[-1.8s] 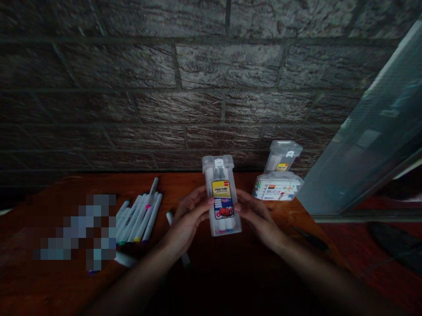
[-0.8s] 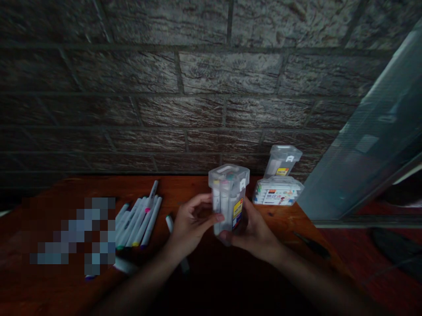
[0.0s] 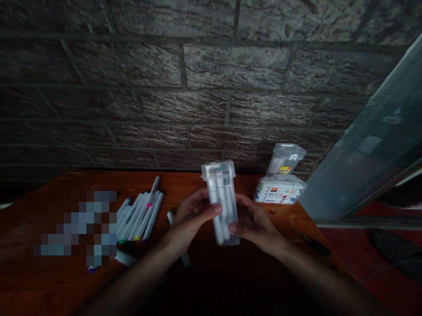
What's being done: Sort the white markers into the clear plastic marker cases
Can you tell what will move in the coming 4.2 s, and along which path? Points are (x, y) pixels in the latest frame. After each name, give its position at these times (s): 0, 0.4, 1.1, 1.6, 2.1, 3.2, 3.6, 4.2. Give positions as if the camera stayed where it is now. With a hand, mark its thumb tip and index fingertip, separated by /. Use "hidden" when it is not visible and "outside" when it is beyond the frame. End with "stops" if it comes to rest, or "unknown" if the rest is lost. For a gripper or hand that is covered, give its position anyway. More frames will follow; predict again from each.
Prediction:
clear plastic case filled with markers: (222, 203) (224, 200) (224, 197) (222, 197) (221, 198) (225, 193) (224, 193) (223, 199)
left hand: (223, 206)/(222, 192) (223, 205)/(222, 190) (220, 201)/(217, 190) (216, 196)/(223, 192) (221, 201)/(220, 188) (223, 205)/(219, 185) (216, 197)/(216, 185) (222, 207)/(226, 196)
right hand: (230, 228)/(225, 197) (231, 223)/(227, 192) (225, 229)/(227, 191) (231, 230)/(225, 195) (228, 226)/(226, 197) (235, 206)/(230, 191) (238, 203)/(232, 190) (237, 204)/(229, 190)

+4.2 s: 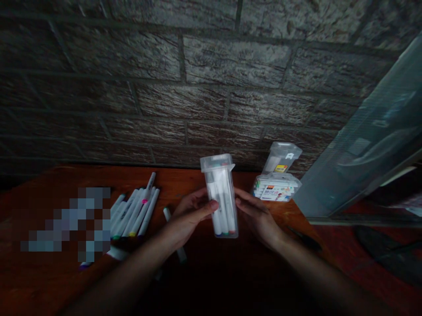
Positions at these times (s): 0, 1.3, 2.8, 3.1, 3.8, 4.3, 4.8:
clear plastic case filled with markers: (221, 196) (219, 193) (228, 194) (228, 197) (230, 201) (226, 194) (223, 201)
left hand: (220, 203)/(224, 192) (218, 197)/(220, 189) (227, 213)/(216, 189) (224, 212)/(214, 189) (223, 212)/(216, 189) (224, 211)/(212, 188) (219, 209)/(210, 188)
right hand: (234, 201)/(226, 187) (235, 205)/(227, 188) (226, 216)/(226, 196) (257, 190)/(250, 173) (235, 190)/(228, 185) (241, 195)/(228, 190) (253, 216)/(223, 205)

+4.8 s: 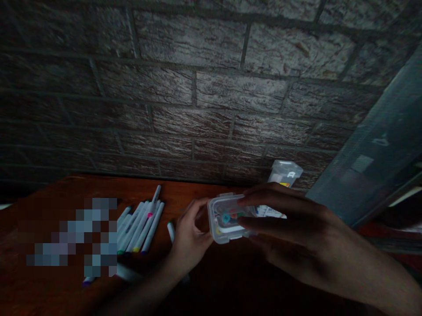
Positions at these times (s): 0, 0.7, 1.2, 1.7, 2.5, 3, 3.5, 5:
clear plastic case filled with markers: (229, 219) (239, 231) (237, 232) (239, 230) (237, 226) (233, 212) (235, 226) (228, 215)
right hand: (258, 237)/(231, 225) (263, 240)/(252, 232) (264, 254)/(250, 234) (256, 235)/(249, 227) (245, 204)/(242, 204) (246, 184)/(237, 182) (240, 244)/(238, 199) (240, 215)/(225, 219)

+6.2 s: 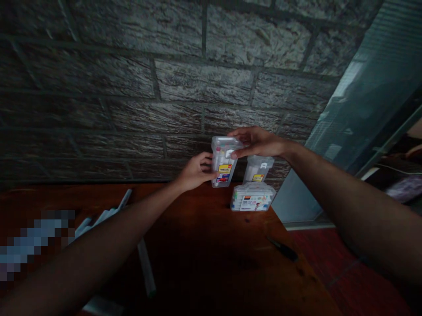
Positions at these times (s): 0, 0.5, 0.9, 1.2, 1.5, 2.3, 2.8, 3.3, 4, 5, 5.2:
clear plastic case filled with markers: (225, 162) (231, 165) (230, 168) (231, 168) stops
empty clear plastic marker case: (258, 172) (258, 172) (258, 172) (258, 172) (258, 172) (267, 163) (310, 131) (158, 249) (190, 233) (190, 231) (187, 231)
left hand: (220, 176)/(216, 161) (230, 181)/(227, 167) (230, 183)/(227, 170) (231, 183)/(228, 169) (230, 189)/(228, 173) (208, 175)/(208, 171) (200, 178)/(196, 160) (199, 229)/(203, 204) (202, 244)/(202, 216) (200, 244)/(201, 217) (198, 241)/(201, 217)
right hand: (233, 158)/(225, 141) (242, 165)/(236, 154) (242, 168)/(235, 156) (241, 167)/(235, 156) (244, 168)/(235, 152) (270, 164)/(260, 152) (304, 129)/(289, 114) (194, 178)/(194, 160) (205, 213)/(202, 194) (201, 224)/(200, 216) (204, 228)/(193, 216)

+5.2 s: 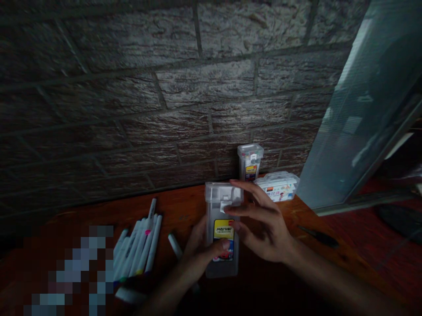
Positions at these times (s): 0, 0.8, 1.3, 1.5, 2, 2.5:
empty clear plastic marker case: (223, 230) (229, 239) (230, 240) (232, 243) (238, 246) (235, 224)
left hand: (232, 239)/(228, 215) (236, 250)/(232, 216) (235, 251)/(232, 221) (237, 257)/(234, 220) (239, 275)/(237, 232) (223, 242)/(222, 209)
right hand: (236, 225)/(224, 215) (243, 193)/(235, 181) (243, 192)/(234, 194) (250, 188)/(239, 197) (273, 166)/(247, 184) (252, 180)/(243, 189)

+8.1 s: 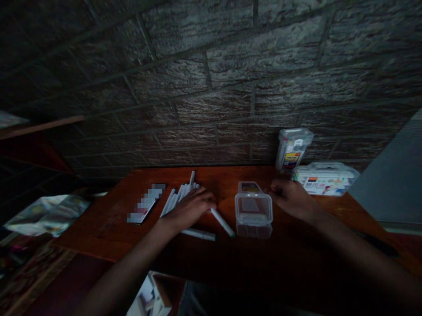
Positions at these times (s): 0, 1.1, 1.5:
white marker with green tip: (221, 219) (251, 171) (252, 165)
left hand: (210, 208)/(216, 212) (237, 177)/(243, 173) (229, 172)/(234, 171)
right hand: (267, 189)/(275, 197) (286, 170)/(277, 162) (282, 176)/(280, 170)

